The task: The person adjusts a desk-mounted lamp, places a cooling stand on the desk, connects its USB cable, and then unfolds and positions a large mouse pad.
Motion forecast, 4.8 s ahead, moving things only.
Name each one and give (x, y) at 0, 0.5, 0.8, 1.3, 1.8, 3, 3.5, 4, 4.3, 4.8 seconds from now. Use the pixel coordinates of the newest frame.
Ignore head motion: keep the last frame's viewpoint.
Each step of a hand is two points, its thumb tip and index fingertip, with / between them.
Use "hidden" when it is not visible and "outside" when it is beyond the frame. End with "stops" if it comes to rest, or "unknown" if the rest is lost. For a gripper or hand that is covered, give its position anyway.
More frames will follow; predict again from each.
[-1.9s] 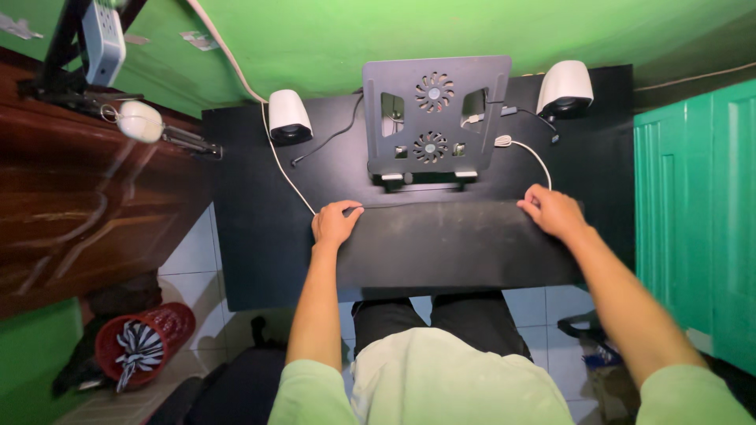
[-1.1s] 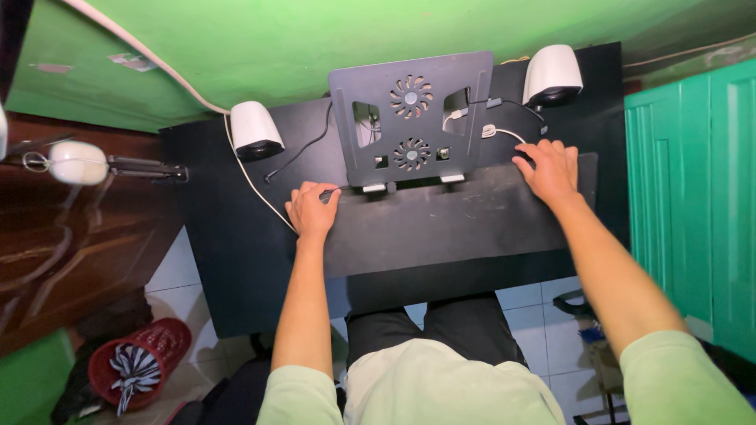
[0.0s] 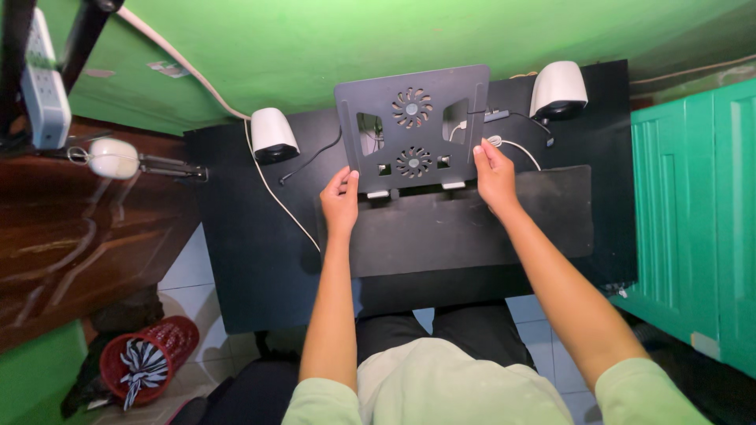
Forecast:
white USB cable: (526, 150) (526, 150) (526, 150) (526, 150) (526, 150) (523, 145) (532, 134) (529, 150) (517, 184) (515, 182)
left hand: (356, 173)/(350, 167) (344, 185)/(337, 176) (347, 204)/(339, 188) (345, 200)/(342, 199) (343, 197)/(339, 197) (427, 251)/(408, 220) (432, 254)/(413, 219) (431, 251)/(412, 216) (431, 252)/(411, 216) (439, 248)/(414, 204)
right hand: (477, 149)/(479, 139) (482, 165)/(480, 157) (486, 186)/(485, 177) (486, 183)/(487, 182) (483, 188)/(485, 185) (531, 155)/(537, 152) (539, 136)/(544, 134) (523, 152)/(522, 153) (507, 185)/(505, 187) (505, 213)/(516, 204)

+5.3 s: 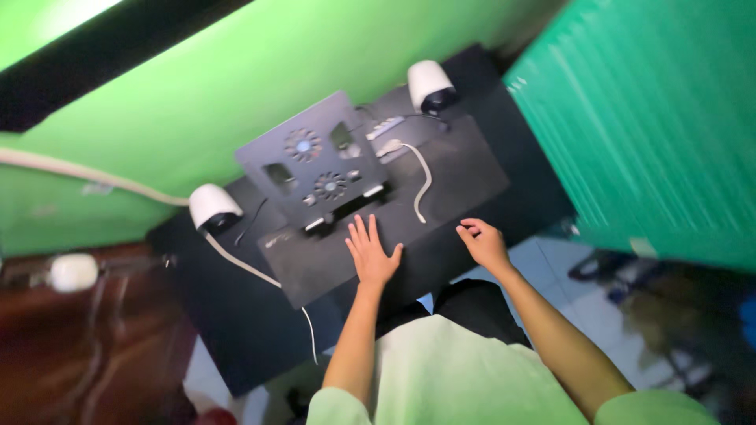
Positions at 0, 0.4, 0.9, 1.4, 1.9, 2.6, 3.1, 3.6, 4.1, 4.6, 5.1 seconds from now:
left hand: (402, 246)/(371, 214) (507, 315)/(510, 272) outside outside outside outside outside outside outside outside outside
right hand: (459, 229)/(463, 221) (535, 309)/(528, 300) outside outside outside outside outside outside outside outside outside

